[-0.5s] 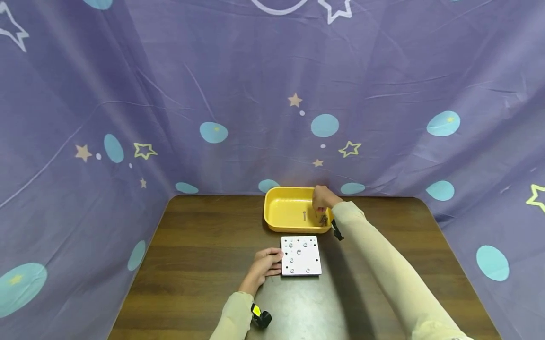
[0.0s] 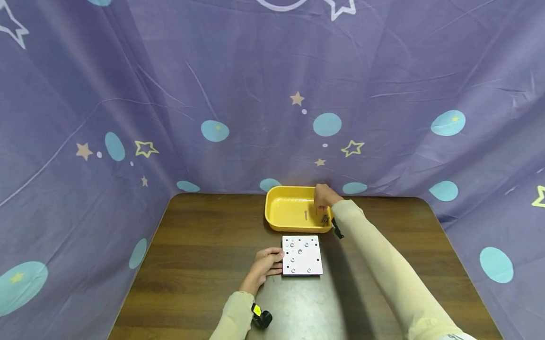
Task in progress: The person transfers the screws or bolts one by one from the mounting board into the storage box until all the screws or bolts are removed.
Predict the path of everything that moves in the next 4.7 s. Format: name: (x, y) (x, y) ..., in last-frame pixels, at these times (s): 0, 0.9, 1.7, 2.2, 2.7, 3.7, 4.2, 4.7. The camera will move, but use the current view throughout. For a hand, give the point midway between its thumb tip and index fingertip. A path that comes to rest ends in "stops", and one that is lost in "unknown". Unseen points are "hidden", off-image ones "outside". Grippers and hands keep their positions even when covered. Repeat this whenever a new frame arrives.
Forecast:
small metal bolt: hidden (315, 214) (306, 212) (294, 245) (293, 257) stops
right hand: (313, 206) (313, 206) (299, 214) (287, 244) (287, 259) (288, 260) (290, 256) (288, 262)

